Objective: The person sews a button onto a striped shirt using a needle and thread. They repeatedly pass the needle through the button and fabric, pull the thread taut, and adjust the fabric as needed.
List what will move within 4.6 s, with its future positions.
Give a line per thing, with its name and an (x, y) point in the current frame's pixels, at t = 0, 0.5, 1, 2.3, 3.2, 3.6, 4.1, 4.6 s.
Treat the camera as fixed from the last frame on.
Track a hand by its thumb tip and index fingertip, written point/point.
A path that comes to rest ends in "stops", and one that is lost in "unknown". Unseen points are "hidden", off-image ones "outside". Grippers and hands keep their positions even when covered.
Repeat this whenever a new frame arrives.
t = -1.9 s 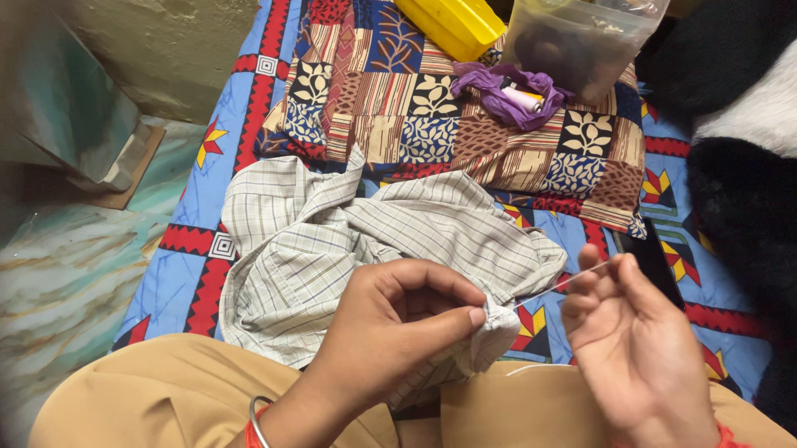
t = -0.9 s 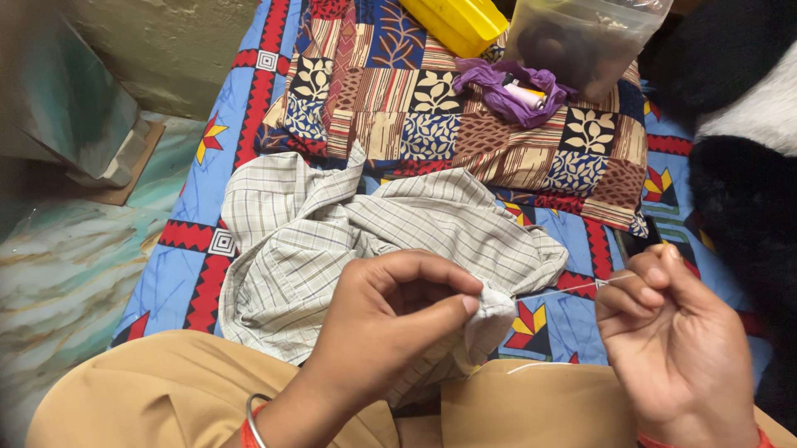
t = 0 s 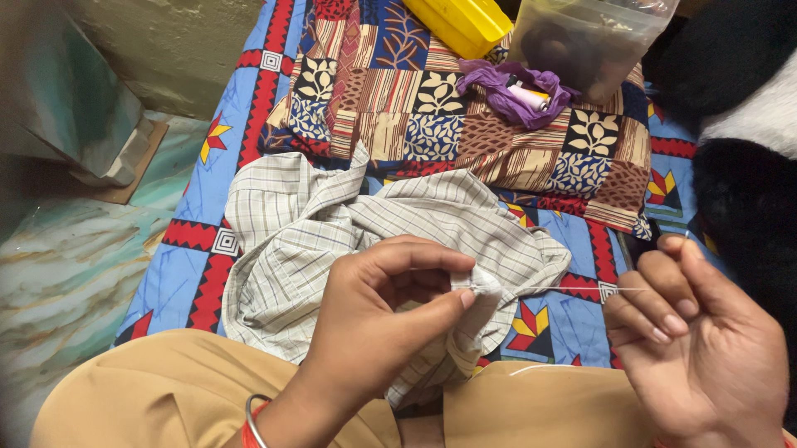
striped shirt: (380, 239) (378, 247) (381, 246) (383, 227) (387, 293) (389, 293) (380, 241) (382, 244)
sewing needle with white thread: (684, 240) (678, 242) (661, 242) (622, 251) (457, 350) (468, 342) (504, 314) (496, 317)
left hand: (466, 298)/(468, 270) (477, 347)/(498, 325) (472, 305)/(476, 288) (429, 264)/(434, 251) (396, 240)/(393, 216) (406, 244)/(412, 224) (464, 293)/(466, 276) (476, 307)/(474, 292)
right hand: (693, 249)/(680, 253) (689, 245)/(685, 259) (674, 248)/(664, 261) (632, 260)/(622, 275) (464, 352)/(457, 364) (480, 351)/(471, 358) (515, 338)/(505, 320) (506, 346)/(499, 324)

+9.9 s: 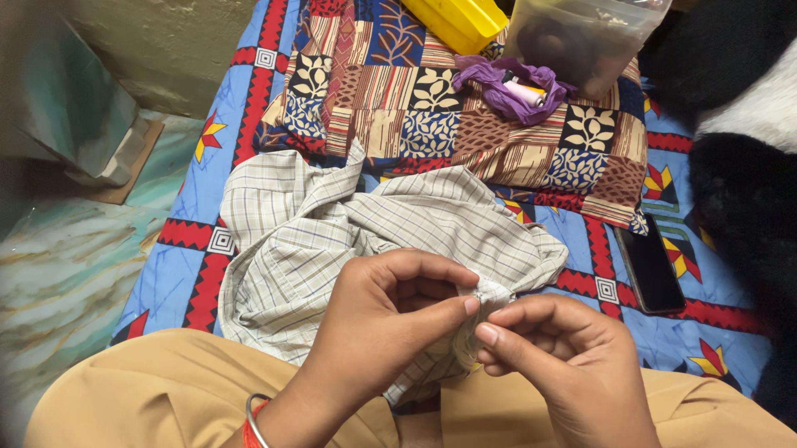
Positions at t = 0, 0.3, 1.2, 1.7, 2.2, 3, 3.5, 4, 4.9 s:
sewing needle with white thread: (482, 312) (482, 312) (482, 308) (478, 291) (483, 295) (492, 294) (528, 288) (621, 250) (631, 259)
left hand: (471, 306)/(471, 285) (470, 307)/(471, 287) (472, 307)/(472, 287) (470, 305)/(471, 270) (467, 302)/(476, 274) (470, 314)/(464, 234) (478, 321)/(472, 242) (475, 319)/(474, 244) (481, 323)/(484, 266)
right hand: (496, 337)/(494, 322) (497, 336)/(495, 321) (498, 333)/(505, 319) (493, 340)/(502, 318) (483, 340)/(504, 323) (512, 312)/(504, 296) (552, 285)/(538, 282) (641, 251)/(618, 252) (650, 257)/(633, 256)

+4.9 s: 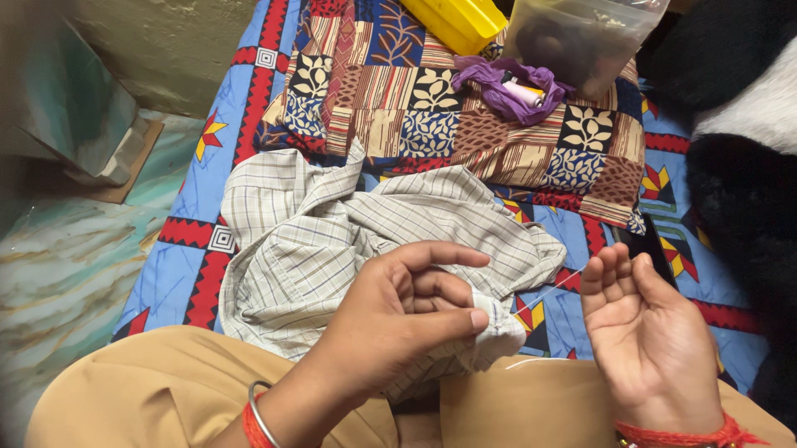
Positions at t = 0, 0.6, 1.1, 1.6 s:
striped shirt: (377, 243) (376, 231) (397, 289) (389, 297)
sewing needle with white thread: (629, 258) (658, 253) (586, 323) (607, 290)
left hand: (479, 319)/(482, 263) (450, 277)/(453, 261) (411, 239)/(410, 225) (416, 250)/(414, 234)
right hand: (647, 255)/(630, 254) (677, 257)/(656, 258) (606, 341)/(575, 326) (621, 296)/(590, 288)

